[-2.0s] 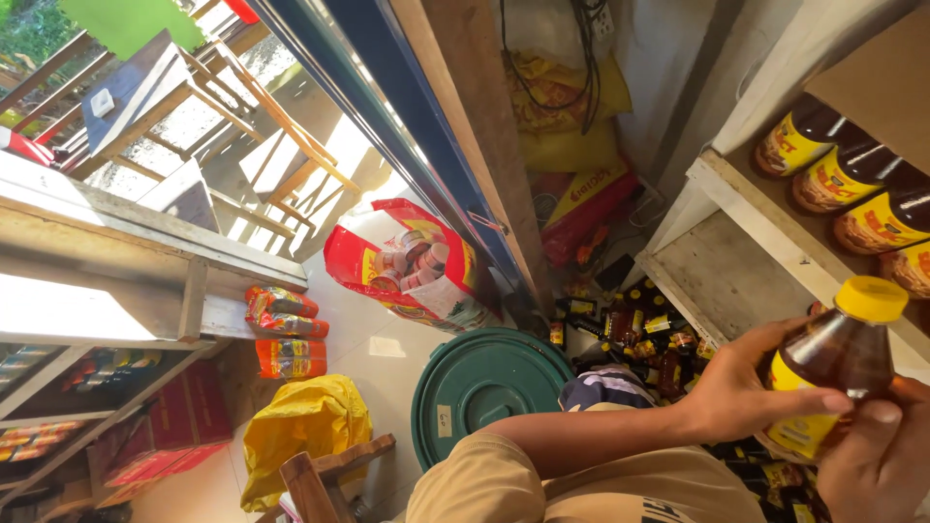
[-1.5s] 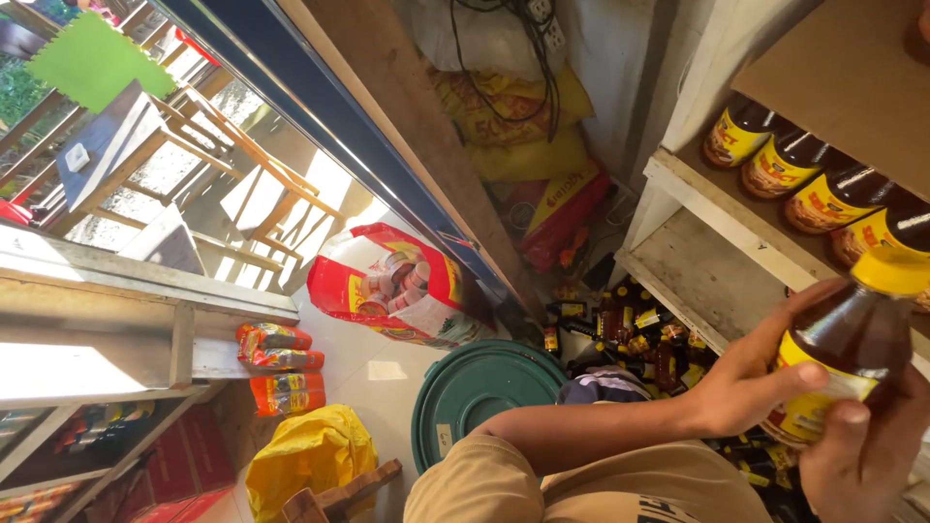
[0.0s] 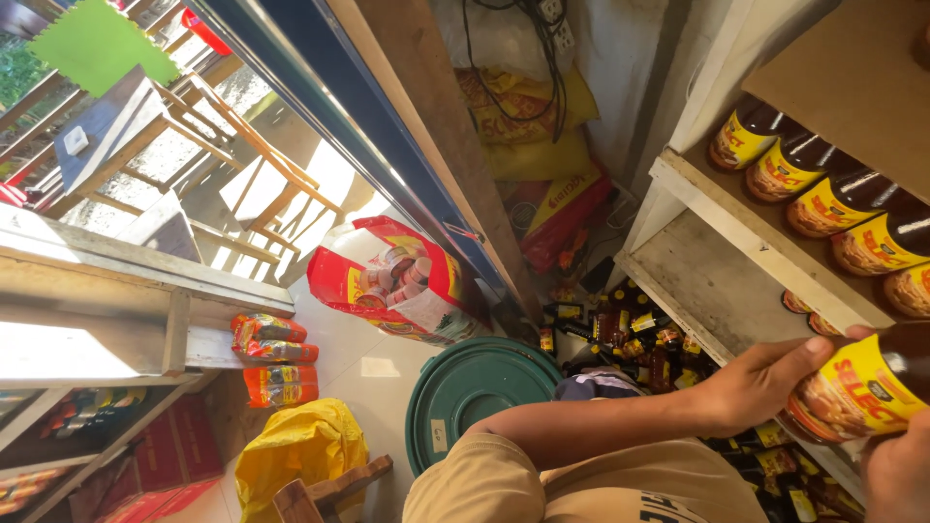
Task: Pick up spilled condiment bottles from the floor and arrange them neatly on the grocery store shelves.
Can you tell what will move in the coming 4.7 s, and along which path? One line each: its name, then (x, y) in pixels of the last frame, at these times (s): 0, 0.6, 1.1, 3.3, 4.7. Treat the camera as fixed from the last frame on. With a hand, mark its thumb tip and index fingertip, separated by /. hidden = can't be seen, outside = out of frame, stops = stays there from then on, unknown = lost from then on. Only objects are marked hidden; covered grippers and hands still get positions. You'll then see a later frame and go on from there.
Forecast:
amber sauce bottle with yellow cap and label: (865, 385) (924, 359) (926, 350) outside hidden
left hand: (821, 349)/(850, 367) (777, 356)/(816, 344) (752, 319)/(800, 323) (807, 164)/(844, 90) outside
right hand: (903, 432)/(928, 403) outside/(883, 318) (903, 382)/outside unknown

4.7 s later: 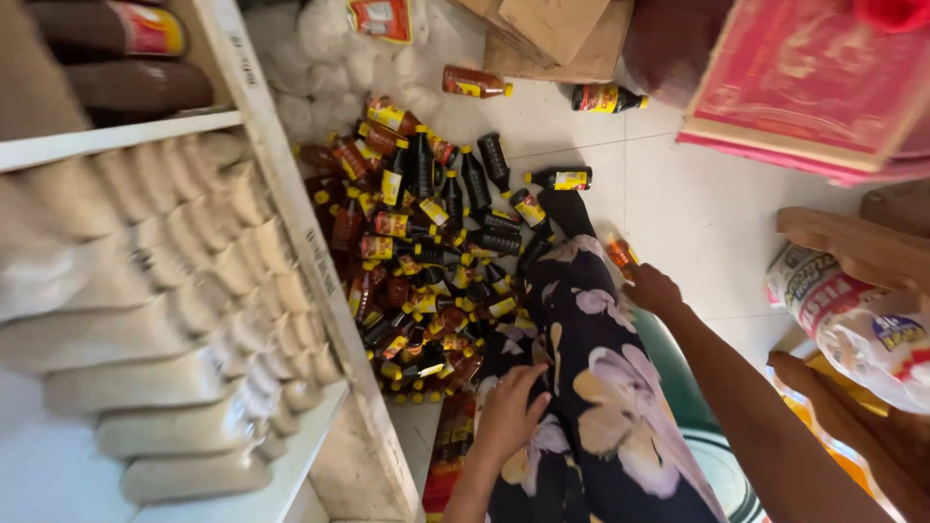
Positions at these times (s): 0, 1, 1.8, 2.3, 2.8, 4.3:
amber sauce bottle with yellow cap and label: (620, 254) (594, 245) (512, 354) outside outside outside
left hand: (543, 396)/(542, 366) (509, 342)/(506, 328) (482, 367)/(488, 305) outside outside outside
right hand: (626, 289)/(623, 273) (597, 254)/(601, 237) (572, 360)/(541, 343) outside outside outside

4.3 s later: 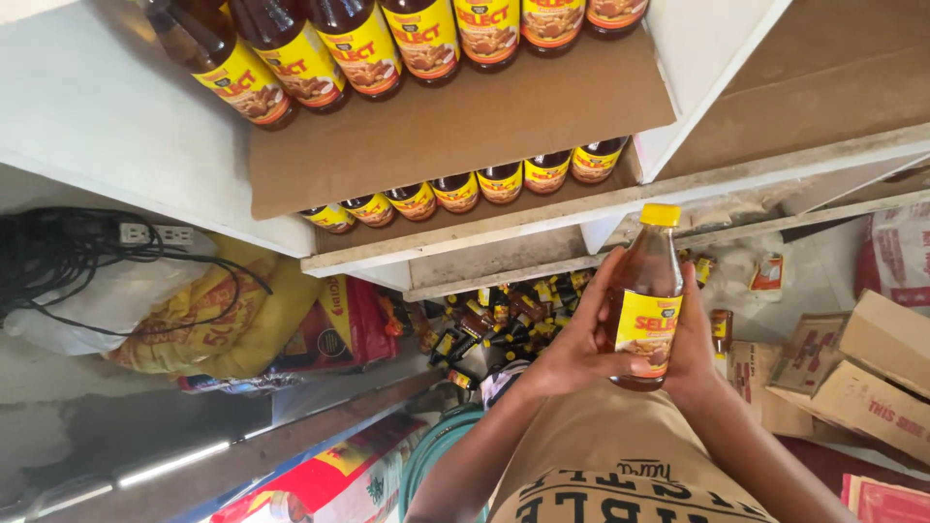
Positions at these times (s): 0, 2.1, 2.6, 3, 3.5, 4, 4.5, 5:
amber sauce bottle with yellow cap and label: (647, 302) (664, 15) (661, 16) (667, 7) (692, 26) stops
left hand: (659, 380)/(627, 253) (628, 92)/(621, 2) (639, 91)/(615, 16) (639, 90)/(616, 14) (645, 135)/(629, 42) (702, 408)/(733, 386) (603, 407)/(613, 389) (604, 433)/(604, 426)
right hand: (700, 255)/(618, 286) outside unknown

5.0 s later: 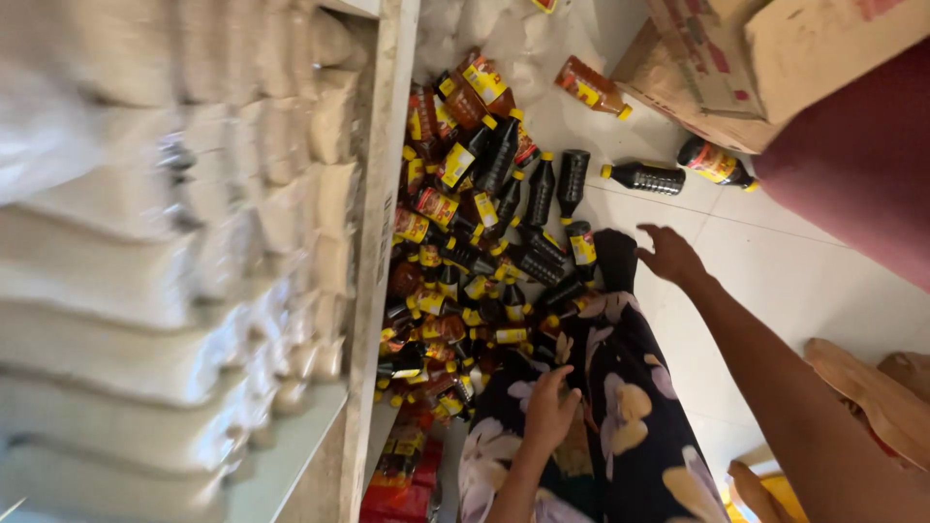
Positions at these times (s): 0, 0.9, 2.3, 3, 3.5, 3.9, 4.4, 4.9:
amber sauce bottle with yellow cap and label: (591, 87) (579, 112) outside hidden hidden hidden hidden hidden
left hand: (579, 393)/(572, 371) (560, 321)/(560, 316) outside outside unknown
right hand: (640, 253)/(640, 228) (584, 141)/(586, 106) outside unknown

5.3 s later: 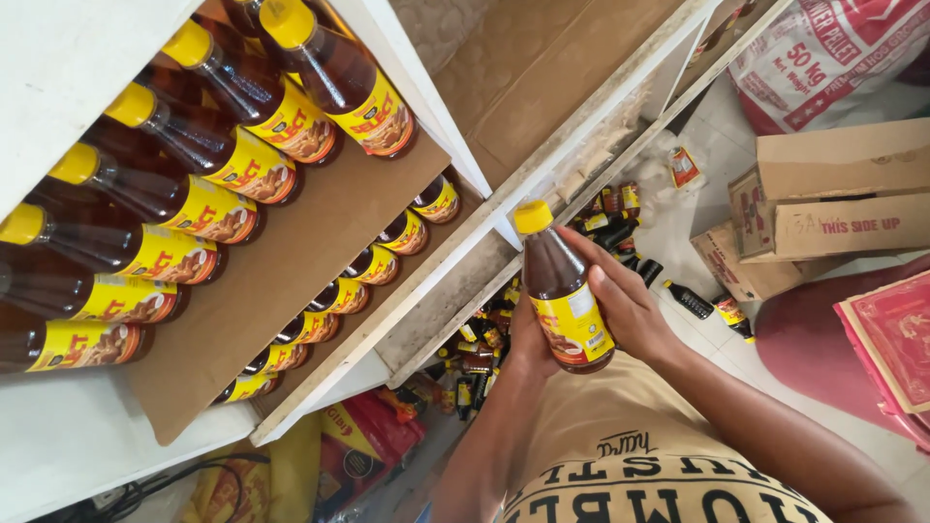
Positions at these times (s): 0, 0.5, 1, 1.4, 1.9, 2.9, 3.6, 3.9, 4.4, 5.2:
amber sauce bottle with yellow cap and label: (564, 293) (553, 294) (520, 280) (528, 291) (516, 298) (301, 205) (328, 164) (328, 162) (331, 131) (331, 131)
left hand: (531, 267)/(573, 274) (521, 256)/(573, 261) (491, 253)/(555, 242) (497, 262)/(530, 241) (481, 265)/(514, 264) (374, 241)/(291, 203) (385, 202)/(318, 162) (386, 200)/(317, 164) (420, 256)/(386, 234) (596, 331)/(590, 319)
right hand: (592, 269)/(560, 229) (577, 284)/(556, 230) (557, 339)/(544, 242) (588, 301)/(555, 247) (567, 289)/(525, 235) (262, 176)/(227, 148) (295, 128)/(257, 83) (288, 136)/(246, 78) (599, 159)/(591, 165) (673, 319)/(652, 315)

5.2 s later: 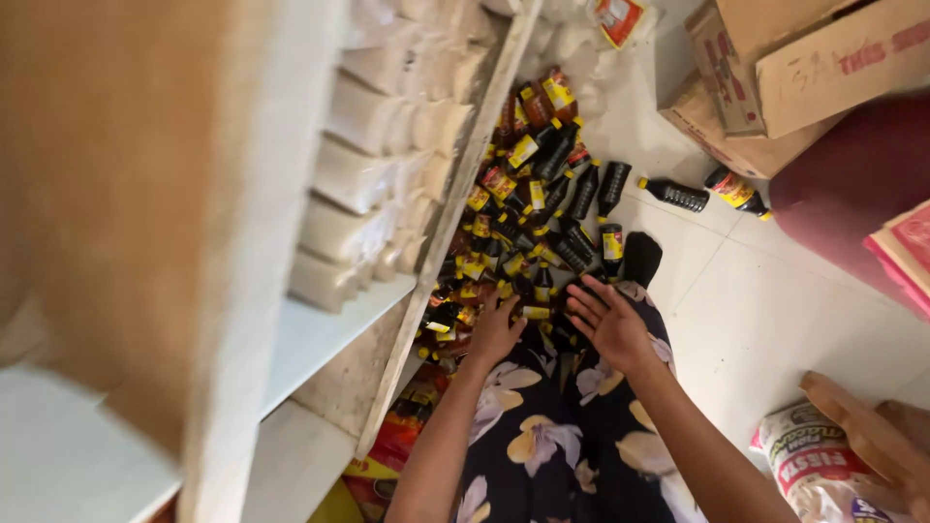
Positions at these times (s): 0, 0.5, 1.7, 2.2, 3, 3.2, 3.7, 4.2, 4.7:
amber sauce bottle with yellow cap and label: (535, 312) (535, 312) (563, 310) (542, 346) (452, 401) (458, 390) (433, 410) (410, 440) (423, 496)
left hand: (525, 320)/(518, 297) (556, 242)/(552, 230) (566, 318)/(549, 324) (485, 485)/(471, 371) outside outside outside outside outside
right hand: (608, 286)/(586, 276) (578, 266)/(570, 266) (577, 303)/(571, 266) (558, 397)/(522, 359) outside/(394, 446) (405, 520)/(382, 462) outside outside outside

